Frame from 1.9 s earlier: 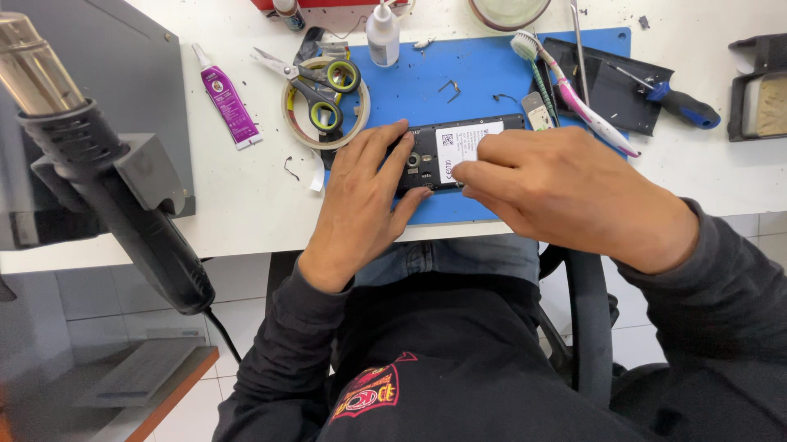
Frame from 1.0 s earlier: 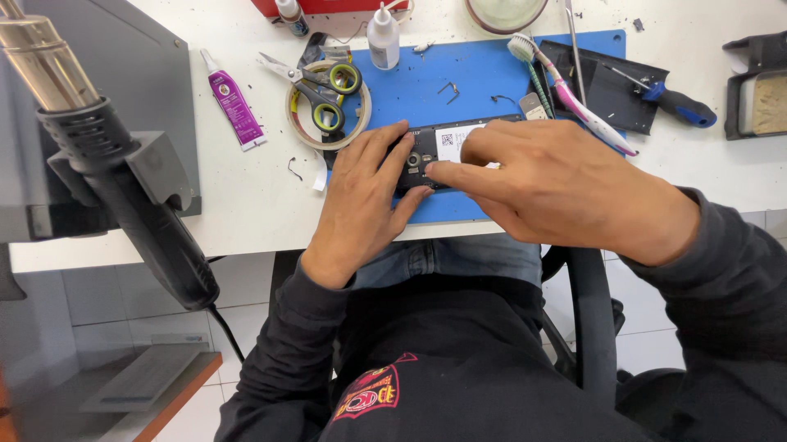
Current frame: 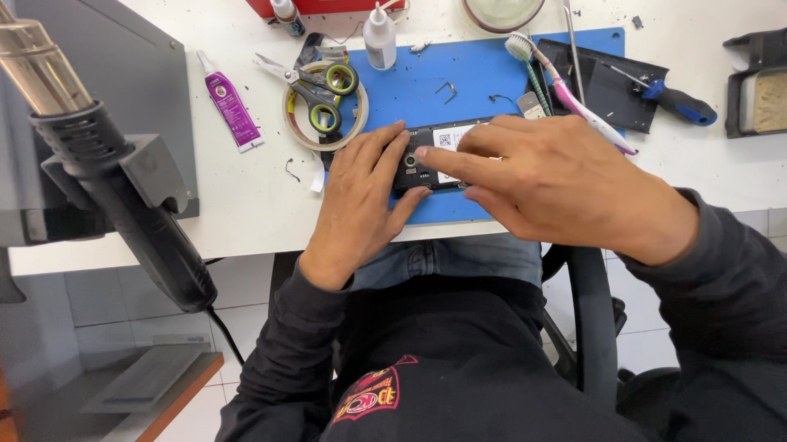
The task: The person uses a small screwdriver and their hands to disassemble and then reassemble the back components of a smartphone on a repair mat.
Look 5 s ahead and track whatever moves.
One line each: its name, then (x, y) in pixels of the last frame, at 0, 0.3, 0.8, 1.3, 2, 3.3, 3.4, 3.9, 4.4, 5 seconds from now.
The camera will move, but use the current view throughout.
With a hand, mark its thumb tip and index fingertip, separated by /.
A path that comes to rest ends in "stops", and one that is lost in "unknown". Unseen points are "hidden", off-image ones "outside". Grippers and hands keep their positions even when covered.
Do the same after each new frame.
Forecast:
gold precision screwdriver: hidden hidden hidden (496, 160) (505, 158) (506, 161) (507, 162) (511, 160) (511, 158) (541, 168)
left hand: (425, 186)/(408, 135) (427, 186)/(382, 108) (427, 186)/(389, 109) (426, 173)/(420, 142) (445, 165)/(441, 164) (413, 155)/(420, 175) (413, 155)/(420, 175) (415, 156)/(422, 174) (418, 158)/(424, 171) (429, 174)/(412, 140)
right hand: (472, 187)/(432, 157) (462, 185)/(453, 163) (471, 187)/(431, 157) (488, 175)/(465, 130) (492, 166)/(496, 123) (496, 168)/(515, 127) (496, 168)/(514, 126) (499, 164)/(518, 124) (495, 162)/(516, 115) (535, 179)/(519, 133)

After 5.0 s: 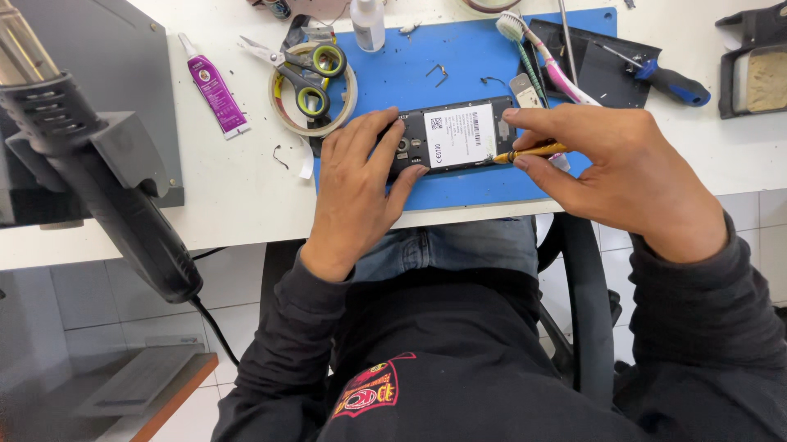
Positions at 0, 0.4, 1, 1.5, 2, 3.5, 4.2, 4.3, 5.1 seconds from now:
gold precision screwdriver: (531, 152) (519, 154) hidden hidden hidden hidden hidden hidden (497, 128)
left hand: (419, 162)/(401, 127) (419, 163)/(400, 126) (415, 175)/(400, 126) (402, 180)/(398, 120) (399, 182)/(396, 117) (398, 180)/(396, 117) (401, 179)/(396, 118) (400, 181)/(396, 118) (424, 142)/(425, 122)
right hand: (526, 164)/(508, 117) (513, 162)/(494, 123) (489, 158)/(453, 140) (485, 159)/(461, 145) (484, 149)/(464, 139) (486, 159)/(444, 133) (494, 167)/(449, 137) (486, 170)/(448, 144) (488, 139)/(500, 93)

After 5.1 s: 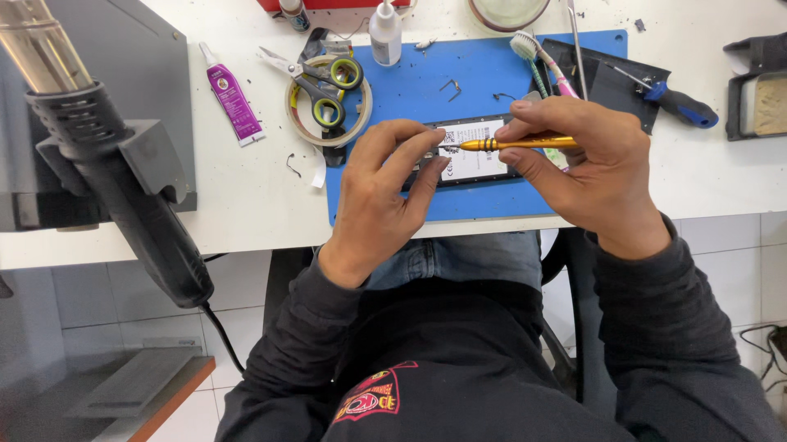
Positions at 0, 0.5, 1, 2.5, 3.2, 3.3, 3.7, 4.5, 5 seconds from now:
gold precision screwdriver: (512, 144) (514, 153) (522, 168) (510, 166) (491, 139) (488, 137) (458, 145) hidden hidden
left hand: (439, 154)/(442, 135) (449, 160)/(444, 160) (449, 173)/(442, 176) (415, 156)/(419, 170) (428, 185)/(403, 125) (429, 184)/(402, 123) (429, 183)/(401, 124) (427, 195)/(399, 123) (428, 194)/(401, 124)
right hand: (502, 154)/(517, 109) (502, 163)/(521, 119) (511, 174)/(533, 133) (495, 172)/(523, 134) (480, 145)/(462, 103) (477, 145)/(457, 103) (459, 148)/(428, 128) (448, 142)/(414, 112) (441, 142)/(415, 126)

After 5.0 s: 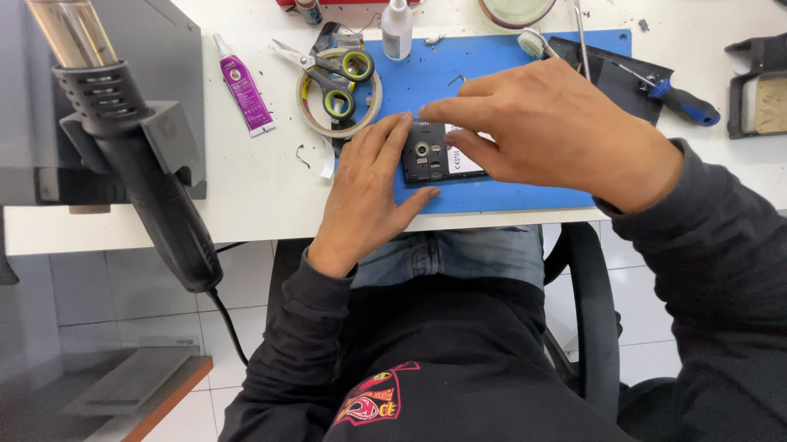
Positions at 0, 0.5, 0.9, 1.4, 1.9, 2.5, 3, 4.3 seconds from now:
gold precision screwdriver: hidden hidden hidden hidden (472, 121) (455, 142) (466, 141) (454, 142)
left hand: (436, 186)/(411, 115) (436, 185)/(410, 115) (436, 180)/(409, 112) (436, 177)/(414, 116) (413, 157)/(413, 145) (402, 155)/(402, 155) (383, 149)/(391, 150) (371, 146)/(380, 157)
right hand: (452, 132)/(426, 116) (461, 129)/(404, 93) (453, 132)/(414, 75) (453, 139)/(406, 92) (452, 134)/(441, 72) (431, 148)/(431, 94) (443, 145)/(460, 89) (432, 149)/(447, 95)

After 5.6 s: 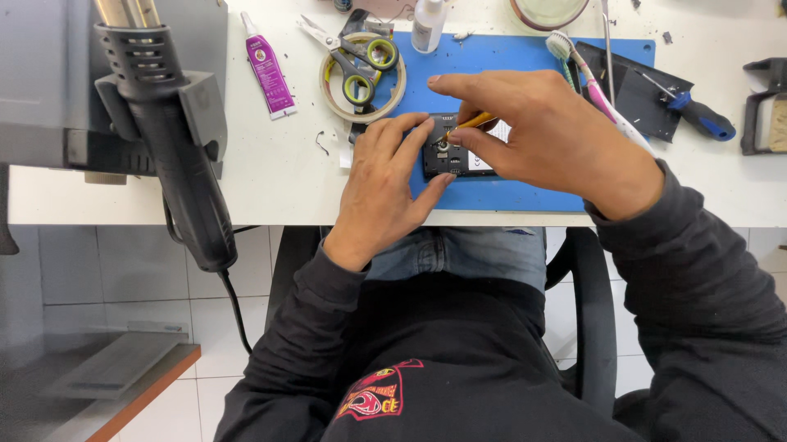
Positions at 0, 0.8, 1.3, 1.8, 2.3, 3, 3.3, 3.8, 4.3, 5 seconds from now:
gold precision screwdriver: (473, 124) hidden hidden (500, 109) (497, 123) (492, 123) (492, 121) (493, 122) (485, 157) hidden
left hand: (450, 173)/(431, 123) (401, 154)/(421, 134) (403, 151)/(424, 120) (432, 148)/(432, 137) (415, 140)/(419, 151) (397, 135)/(409, 150) (398, 134)/(408, 151) (402, 136)/(408, 152) (390, 133)/(408, 119) (392, 134)/(406, 119)
right hand: (457, 137)/(431, 86) (443, 137)/(417, 118) (446, 135)/(388, 93) (476, 115)/(473, 62) (473, 124)/(477, 74) (470, 124)/(481, 78) (470, 122)/(483, 77) (470, 124)/(482, 75) (465, 166)/(448, 124) (445, 170)/(412, 142)

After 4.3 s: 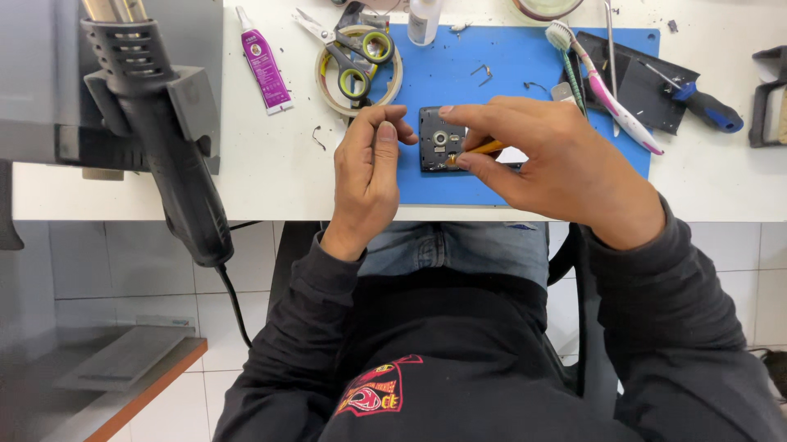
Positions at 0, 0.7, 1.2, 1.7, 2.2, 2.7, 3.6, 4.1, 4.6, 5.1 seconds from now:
gold precision screwdriver: (481, 151) hidden hidden hidden hidden hidden hidden (453, 144) (491, 115) (488, 119)
left hand: (385, 127)/(405, 113) (387, 128)/(403, 113) (387, 130)/(401, 114) (386, 129)/(400, 112) (386, 130)/(400, 111) (387, 133)/(397, 111) (388, 133)/(400, 112) (401, 131)/(411, 118) (435, 146)/(438, 134) (420, 139)/(419, 146)
right hand: (462, 160)/(444, 117) (442, 164)/(407, 136) (438, 164)/(396, 161) (426, 158)/(427, 142) (430, 159)/(418, 146) (430, 170)/(399, 141) (443, 163)/(385, 135) (448, 157)/(393, 114) (465, 125)/(466, 64) (464, 120)/(471, 63)

